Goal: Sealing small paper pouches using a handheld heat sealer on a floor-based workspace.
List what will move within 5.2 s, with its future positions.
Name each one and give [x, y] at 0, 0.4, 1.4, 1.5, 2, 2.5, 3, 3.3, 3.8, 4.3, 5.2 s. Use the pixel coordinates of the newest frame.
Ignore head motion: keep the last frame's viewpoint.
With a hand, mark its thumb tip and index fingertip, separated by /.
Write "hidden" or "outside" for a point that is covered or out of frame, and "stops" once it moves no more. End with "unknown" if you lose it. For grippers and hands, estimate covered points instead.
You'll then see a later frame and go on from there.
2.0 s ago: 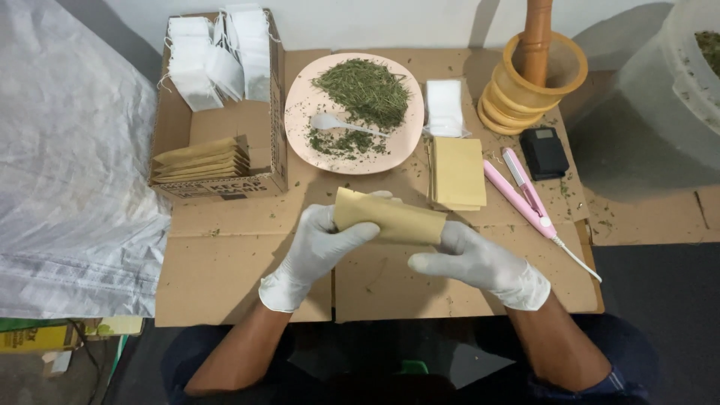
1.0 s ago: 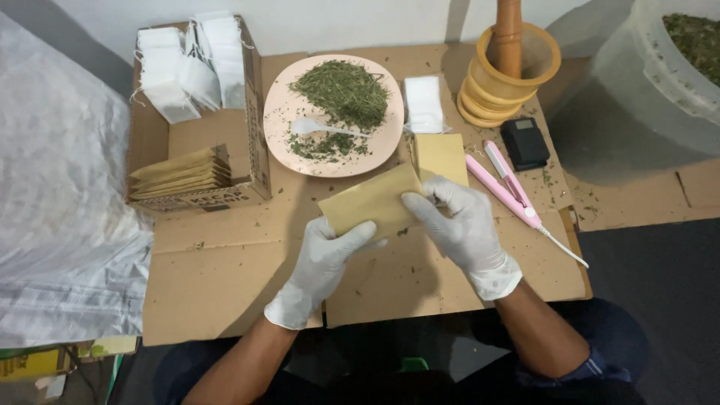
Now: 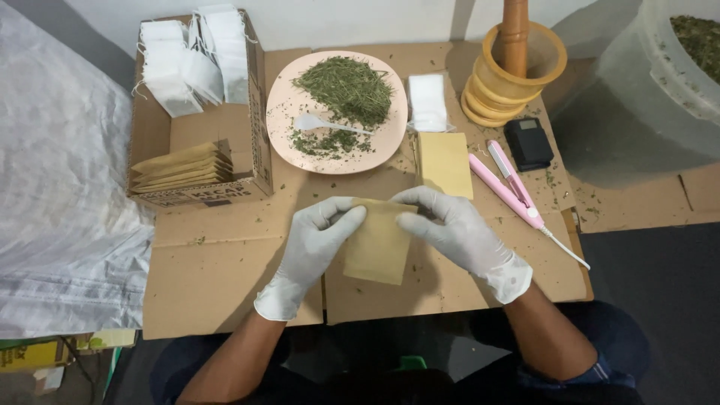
brown paper pouch: [379, 242] [380, 247] [380, 238] [389, 222] [393, 212] [388, 209] [396, 215] [396, 218] [395, 226] [395, 228] hidden
pink handheld heat sealer: [509, 187] [509, 187] [509, 187] [509, 187] [511, 184] [509, 178] [488, 218] [444, 217] [436, 215] [437, 214] [415, 237]
left hand: [358, 214]/[368, 209] [359, 213]/[367, 209] [353, 205]/[367, 198] [370, 224]/[378, 211] [368, 221]/[377, 213] [364, 217]/[373, 213] [371, 227]/[375, 211] [372, 228]/[381, 220] [373, 229]/[384, 220] [371, 230]/[384, 222] [383, 247]/[384, 218]
right hand: [401, 222]/[393, 205] [399, 221]/[394, 211] [400, 213]/[393, 208] [412, 202]/[407, 196] [504, 213]/[526, 188] [506, 197]/[525, 170] [474, 249]/[476, 179] [429, 240]/[431, 192] [430, 232]/[429, 201] [430, 230]/[426, 203] [412, 251]/[409, 224]

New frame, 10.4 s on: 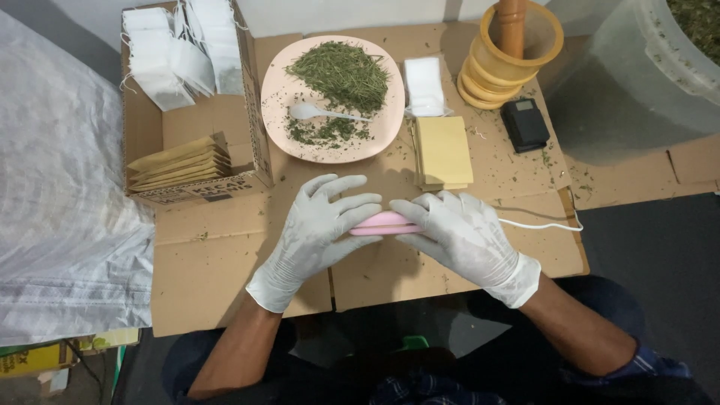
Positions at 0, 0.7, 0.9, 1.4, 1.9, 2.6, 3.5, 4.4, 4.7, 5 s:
pink handheld heat sealer: [404, 224] [403, 224] [410, 218] [422, 192] [421, 190] [422, 188] [425, 194] [425, 189] stops
left hand: [381, 233]/[381, 209] [383, 235]/[383, 209] [382, 234]/[381, 185] [361, 209]/[378, 203] [356, 207]/[375, 198] [357, 205]/[375, 196] [351, 203]/[369, 194] [356, 204]/[373, 198] stops
right hand: [404, 235]/[399, 209] [400, 235]/[397, 214] [407, 230]/[401, 206] [416, 201]/[407, 187] [416, 201]/[409, 178] [416, 199]/[413, 175] [422, 200]/[412, 184] [416, 199]/[414, 171] [417, 198]/[414, 171] [417, 196]/[410, 179]

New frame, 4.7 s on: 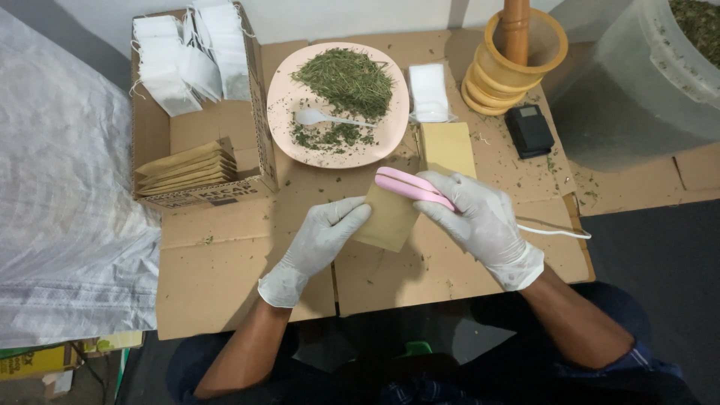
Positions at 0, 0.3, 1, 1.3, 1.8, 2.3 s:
brown paper pouch: [388, 216] [389, 216] [374, 189] [370, 188] [366, 180] [345, 167]
pink handheld heat sealer: [428, 195] [425, 193] [513, 152] [507, 166] [512, 173] [511, 175]
left hand: [360, 209]/[377, 202] [361, 210]/[378, 202] [346, 195]/[358, 183] [341, 191]/[357, 183] [337, 185]/[354, 173] [323, 184]/[340, 167]
right hand: [421, 203]/[419, 177] [421, 202]/[414, 185] [511, 172]/[522, 138] [500, 181]/[520, 151] [494, 169]/[513, 147] [389, 190]/[388, 177]

